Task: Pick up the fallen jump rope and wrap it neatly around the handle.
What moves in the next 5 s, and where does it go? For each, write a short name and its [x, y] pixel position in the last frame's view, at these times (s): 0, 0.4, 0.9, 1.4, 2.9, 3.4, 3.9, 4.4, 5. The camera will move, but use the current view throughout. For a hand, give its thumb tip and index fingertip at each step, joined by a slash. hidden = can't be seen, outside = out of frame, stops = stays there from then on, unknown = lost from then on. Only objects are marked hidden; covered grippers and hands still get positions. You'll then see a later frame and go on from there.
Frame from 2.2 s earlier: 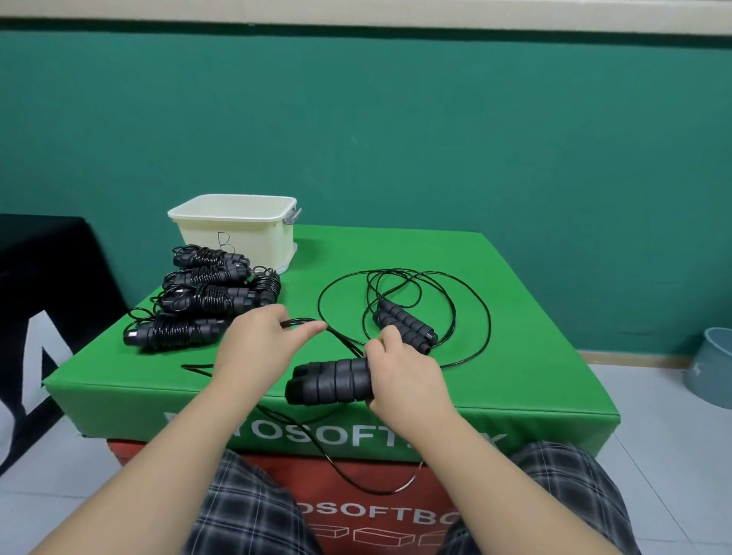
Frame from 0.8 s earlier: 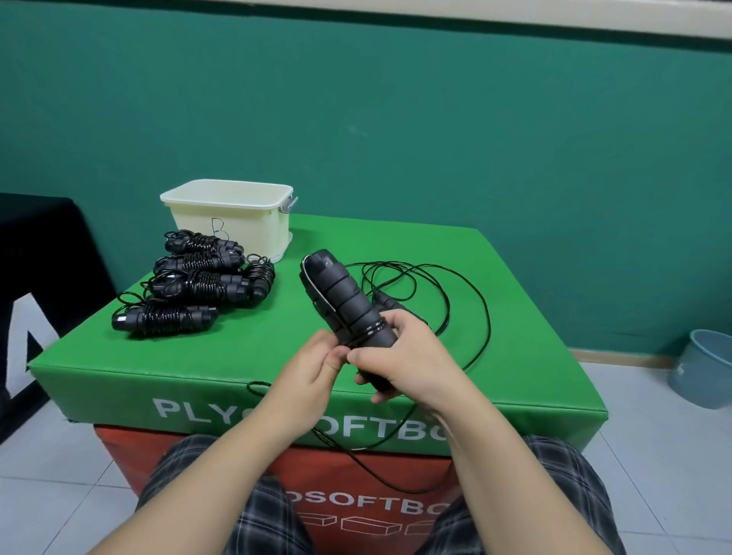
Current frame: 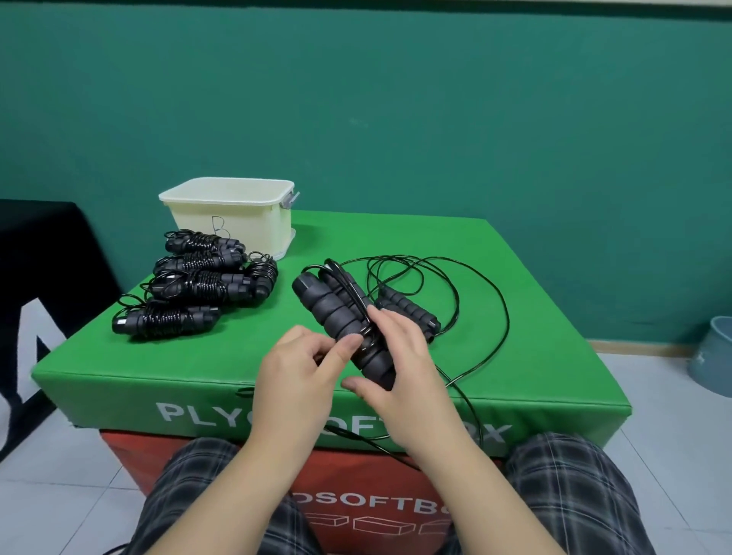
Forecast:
black jump rope with foam handles: [353, 326] [383, 319] [375, 329] [372, 332] [375, 323] [368, 330] [352, 329] [393, 317] [370, 323]
left hand: [356, 334]/[346, 362] [367, 344]/[378, 334] [361, 353]/[368, 351] [359, 352]/[365, 358] [354, 360]/[325, 381] [351, 337]/[356, 354] [347, 331]/[335, 356] [346, 339]/[355, 348] [331, 341]/[351, 333]
right hand: [343, 376]/[363, 304] [384, 342]/[400, 302] [396, 337]/[392, 311] [405, 335]/[380, 334] [389, 360]/[384, 308] [391, 343]/[364, 329] [333, 381]/[369, 299] [378, 343]/[393, 310] [388, 331]/[365, 325]

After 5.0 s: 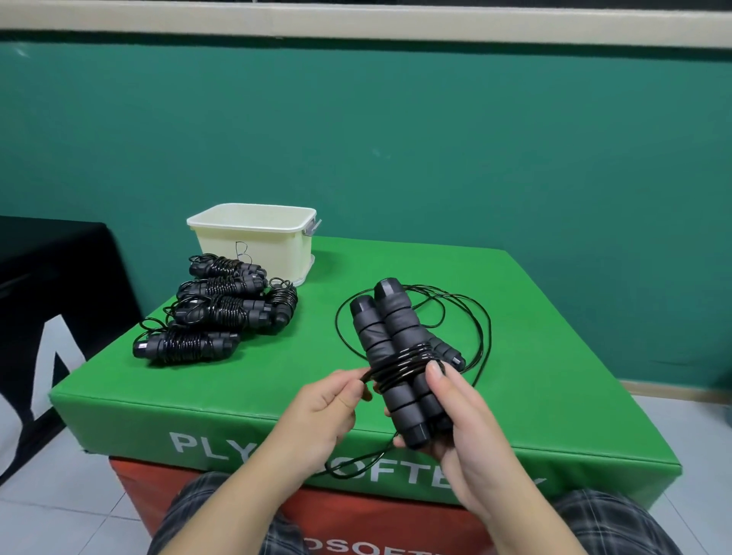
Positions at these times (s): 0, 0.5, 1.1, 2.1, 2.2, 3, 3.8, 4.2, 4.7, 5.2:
black jump rope with foam handles: [400, 362] [388, 375] [415, 376] [381, 382] [380, 381] [406, 384] [421, 376] [416, 357] [412, 337] [418, 327]
left hand: [358, 379]/[378, 371] [356, 382]/[367, 402] [382, 394]/[399, 380] [367, 388]/[349, 416] [368, 386]/[352, 421] [383, 382]/[394, 395] [377, 392]/[387, 384] [373, 349]/[399, 340] [322, 313]/[346, 314] [388, 378]/[387, 336]
right hand: [422, 373]/[395, 364] [402, 381]/[402, 352] [399, 407]/[411, 365] [390, 404]/[396, 363] [372, 429]/[390, 360] [423, 387]/[400, 385] [413, 418]/[440, 341] [402, 412]/[435, 324] [395, 391]/[441, 295] [397, 377]/[442, 283]

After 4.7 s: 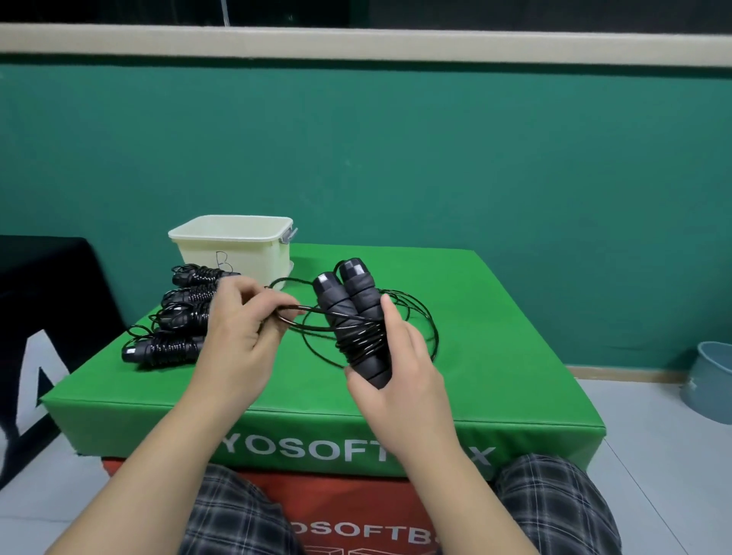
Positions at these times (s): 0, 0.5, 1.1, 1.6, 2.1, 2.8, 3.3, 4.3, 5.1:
black jump rope with foam handles: [359, 325] [362, 317] [341, 332] [326, 330] [327, 333] [340, 327] [321, 342] [341, 335] [324, 346]
left hand: [285, 309]/[305, 309] [337, 357]/[335, 324] [310, 319]/[321, 335] [313, 320]/[306, 333] [303, 326]/[304, 363] [305, 338]/[318, 353] [298, 347]/[304, 369] [327, 348]/[309, 386] [291, 332]/[306, 370]
right hand: [347, 370]/[380, 290] [348, 358]/[382, 281] [333, 372]/[355, 324] [339, 351]/[345, 317] [362, 326]/[356, 311] [334, 349]/[362, 305] [344, 348]/[341, 330] [347, 376]/[369, 292] [342, 346]/[325, 388]

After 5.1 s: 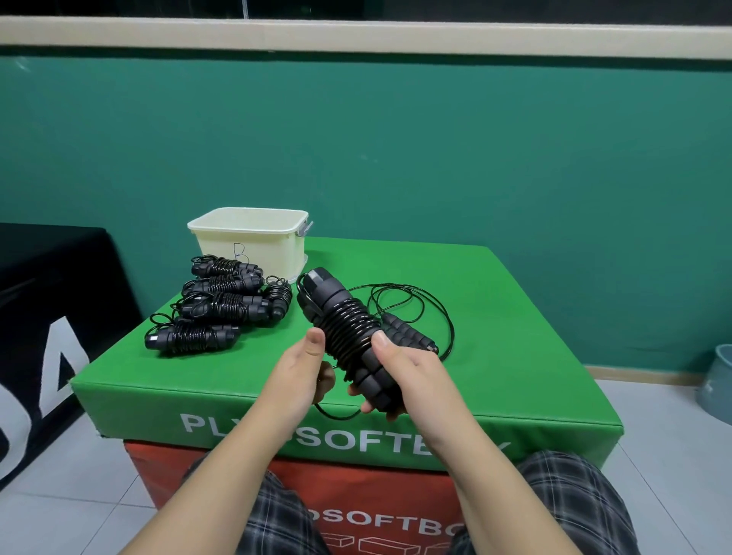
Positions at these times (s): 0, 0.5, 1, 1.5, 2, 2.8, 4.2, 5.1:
black jump rope with foam handles: [350, 336] [346, 339] [369, 322] [351, 334] [344, 339] [344, 341] [356, 351] [346, 357]
left hand: [320, 322]/[330, 359] [329, 320]/[312, 371] [334, 333]/[346, 357] [326, 336]/[324, 341] [337, 332]/[325, 345] [321, 341]/[325, 368] [326, 347]/[316, 383] [320, 333]/[331, 359]
right hand: [370, 336]/[351, 377] [335, 395]/[354, 315] [374, 345]/[391, 310] [376, 341]/[384, 325] [348, 389]/[374, 318] [368, 348]/[353, 353] [347, 392]/[374, 341] [348, 369]/[353, 347]

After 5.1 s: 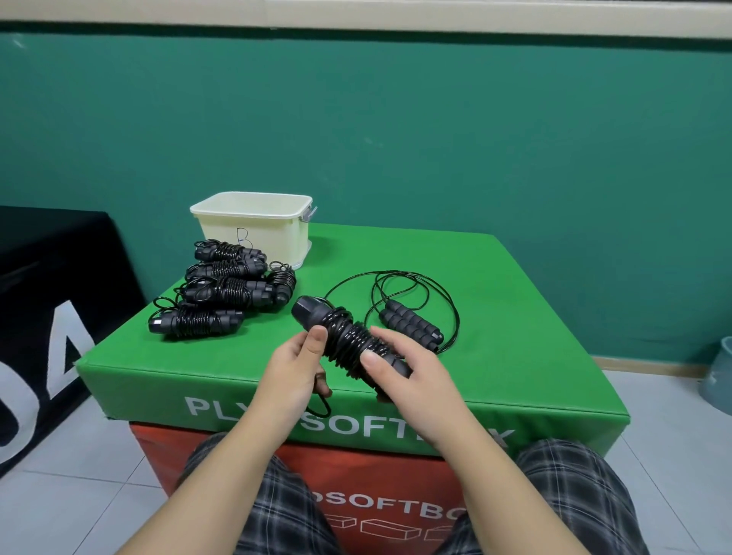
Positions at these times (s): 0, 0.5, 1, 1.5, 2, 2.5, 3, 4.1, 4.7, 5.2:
black jump rope with foam handles: [352, 342] [366, 338] [367, 347] [379, 355] [390, 380] [379, 389] [365, 399] [373, 408] stops
left hand: [326, 317]/[336, 345] [338, 330]/[343, 351] [336, 332]/[346, 340] [367, 352]/[372, 366] [361, 345]/[359, 334] [366, 350]/[357, 347] [361, 343]/[346, 350] [387, 364]/[367, 347] [395, 378]/[375, 352] [395, 368]/[371, 361]
right hand: [354, 355]/[359, 332] [397, 321]/[373, 344] [397, 339]/[375, 307] [365, 375]/[387, 302] [373, 385]/[377, 322] [369, 370]/[375, 324] [374, 369]/[367, 334] [427, 337]/[409, 340] [422, 340]/[409, 329] [389, 360]/[400, 336]

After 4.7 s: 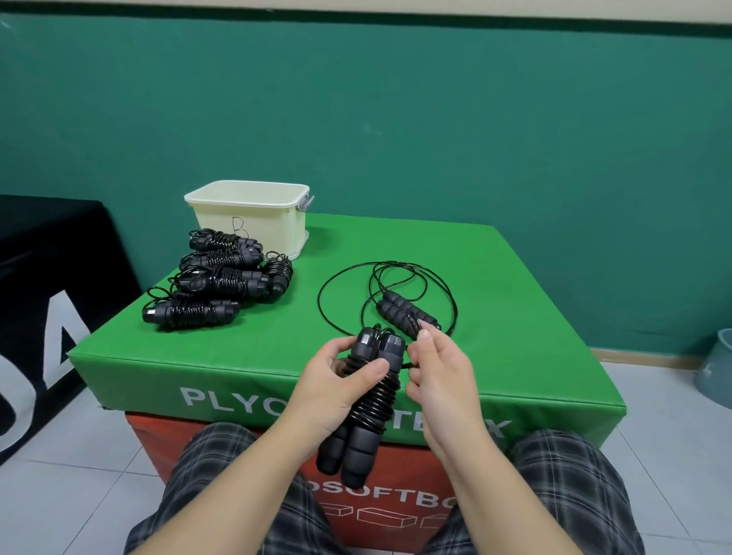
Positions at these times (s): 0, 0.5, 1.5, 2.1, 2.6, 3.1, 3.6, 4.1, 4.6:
black jump rope with foam handles: [366, 402] [366, 398] [363, 389] [339, 365] [327, 351] [329, 348] [323, 351] [328, 348] [319, 351]
left hand: [392, 368]/[371, 342] [392, 358]/[367, 351] [387, 352]/[354, 312] [366, 340]/[344, 309] [331, 316]/[322, 302] [334, 314]/[326, 318] [330, 319]/[326, 321] [322, 312]/[318, 317] [322, 322]/[319, 322]
right hand: [419, 330]/[406, 320] [386, 350]/[397, 326] [409, 349]/[400, 331] [364, 337]/[366, 326] [340, 322]/[341, 321] [339, 317]/[339, 321] [339, 321]/[339, 322] [335, 320]/[335, 324] [331, 317]/[333, 327]

